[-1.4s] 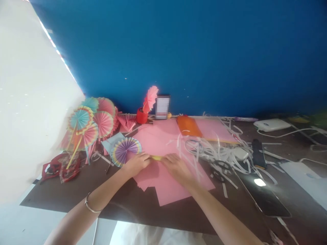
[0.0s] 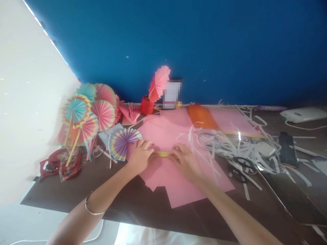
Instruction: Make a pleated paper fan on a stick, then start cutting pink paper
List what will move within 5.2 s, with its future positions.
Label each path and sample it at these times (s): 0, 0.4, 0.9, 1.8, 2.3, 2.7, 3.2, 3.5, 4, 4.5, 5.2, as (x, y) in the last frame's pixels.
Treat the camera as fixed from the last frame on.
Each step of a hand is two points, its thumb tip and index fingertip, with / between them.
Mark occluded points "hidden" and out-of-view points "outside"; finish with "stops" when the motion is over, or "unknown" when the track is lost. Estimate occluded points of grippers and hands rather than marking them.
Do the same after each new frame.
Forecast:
folded yellow paper strip: (162, 154) (163, 153) (164, 153) (170, 153) (170, 154) (170, 155) (170, 155) (171, 155) (170, 155) (174, 156) (175, 159)
left hand: (152, 153)/(154, 154) (155, 153)/(151, 156) (156, 151)/(150, 155) (159, 169)/(164, 158) (164, 172)/(169, 161) (171, 171)/(171, 156) (170, 170)/(170, 156) (169, 169)/(169, 155) (166, 168)/(167, 155) (174, 173)/(171, 155) (170, 170)/(170, 154)
right hand: (170, 154)/(171, 157) (170, 154)/(172, 157) (170, 152)/(173, 157) (172, 153)/(175, 156) (176, 154)/(179, 157) (178, 154)/(182, 160) (180, 153)/(185, 160) (181, 153)/(185, 159) (183, 153)/(186, 157) (187, 148)/(189, 147) (207, 141)/(203, 137)

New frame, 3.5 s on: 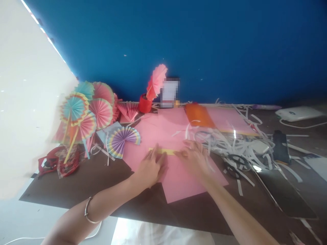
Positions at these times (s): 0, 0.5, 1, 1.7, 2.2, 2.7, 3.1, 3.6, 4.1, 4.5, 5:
folded yellow paper strip: (166, 151) (166, 151) (168, 152) (169, 154) (168, 151) (168, 154) (166, 158) stops
thin white tape roll: (203, 139) hidden hidden (206, 139) (224, 128) (226, 128) (228, 128) (175, 153) (168, 150) (168, 151) (167, 153)
left hand: (166, 166)/(166, 153) (163, 165)/(164, 153) (171, 170)/(168, 152) (166, 167)/(167, 152) (159, 159)/(165, 148) (156, 154)/(162, 152) (157, 154)/(163, 151) (163, 161)/(167, 160) (163, 162)/(168, 162) stops
right hand: (178, 150)/(182, 156) (179, 150)/(183, 155) (184, 146)/(186, 145) (203, 139)/(199, 135) (224, 135)/(221, 133) unknown

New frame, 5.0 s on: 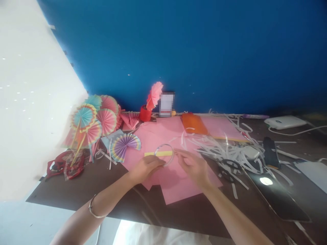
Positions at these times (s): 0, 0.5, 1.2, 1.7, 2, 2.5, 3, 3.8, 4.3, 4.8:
thin white tape roll: (164, 155) (162, 151) (159, 158) (149, 150) (147, 149) (145, 147) (140, 147) (138, 144) (154, 151) (155, 153)
left hand: (162, 167)/(166, 164) (157, 163)/(163, 164) (155, 163)/(158, 168) (155, 159)/(155, 157) (153, 156)/(152, 155) (149, 153)/(149, 153) (144, 154)/(146, 149) (143, 148)/(144, 144) (156, 161)/(158, 161) (160, 165)/(162, 159)
right hand: (180, 156)/(174, 152) (185, 148)/(178, 148) (172, 161)/(170, 153) (177, 153)/(178, 155) (179, 153)/(179, 156) (182, 153)/(178, 155) (181, 154)/(178, 157) (185, 151)/(181, 150) (170, 165)/(162, 161) (170, 166)/(163, 164)

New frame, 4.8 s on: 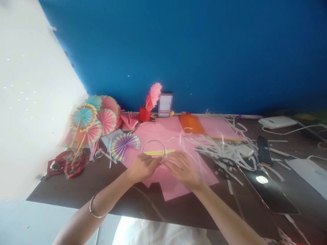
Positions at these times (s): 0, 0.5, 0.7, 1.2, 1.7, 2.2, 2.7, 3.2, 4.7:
thin white tape roll: (154, 151) (155, 153) (155, 153) (155, 153) (153, 152) (141, 135) (153, 143) stops
left hand: (159, 163)/(161, 157) (160, 165)/(161, 160) (161, 166)/(162, 160) (157, 165)/(162, 161) (156, 164)/(161, 159) (143, 145)/(148, 143) (151, 157)/(146, 152) (152, 153)/(152, 154) (164, 159)/(161, 161)
right hand: (169, 164)/(162, 162) (167, 163)/(164, 162) (169, 164)/(164, 162) (172, 165)/(163, 164) (169, 164)/(164, 165) (178, 159)/(176, 160) (177, 154)/(175, 156) (180, 154)/(177, 155) (176, 152)/(187, 137)

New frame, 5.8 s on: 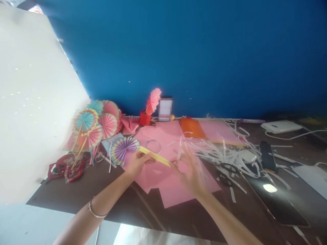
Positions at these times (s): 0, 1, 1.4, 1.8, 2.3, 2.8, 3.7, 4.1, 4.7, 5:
folded yellow paper strip: (155, 157) (159, 148) (157, 149) (159, 159) (161, 165) (161, 166) (159, 163) (159, 163) (159, 162) (157, 160)
white tape backing strip: (181, 151) (198, 143) hidden hidden hidden hidden hidden hidden hidden hidden
left hand: (151, 152)/(151, 152) (142, 145)/(143, 146) (142, 145)/(144, 145) (155, 157)/(157, 156) (159, 167)/(165, 164) (160, 168)/(165, 165) (154, 160)/(158, 163) (155, 160)/(160, 163) (160, 161)/(159, 164) (159, 160)/(160, 158)
right hand: (172, 161)/(172, 149) (207, 145)/(210, 145) (199, 144)/(201, 145) (166, 165)/(168, 167) (163, 167)/(164, 169) (164, 166)/(164, 169) (164, 161)/(166, 169) (164, 161)/(167, 165) (162, 162)/(162, 164) (163, 162)/(161, 161)

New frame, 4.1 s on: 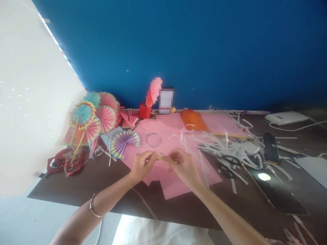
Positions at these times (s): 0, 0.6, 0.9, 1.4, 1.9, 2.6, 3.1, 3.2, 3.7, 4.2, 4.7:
folded yellow paper strip: (160, 157) (160, 156) (158, 154) (158, 151) (159, 152) (156, 153) stops
left hand: (157, 153)/(161, 156) (162, 155)/(160, 157) (161, 153)/(162, 151) (155, 148)/(160, 151) (155, 149)/(161, 150) (161, 152)/(165, 154) (153, 145)/(158, 145) stops
right hand: (165, 154)/(168, 158) (164, 155)/(163, 157) (165, 155)/(163, 154) (165, 155)/(165, 156) (166, 153)/(168, 158) (163, 155)/(163, 156) (168, 153)/(169, 155) (168, 153)/(169, 156) (167, 155)/(163, 154) (170, 153)/(171, 148) (168, 152)/(171, 146)

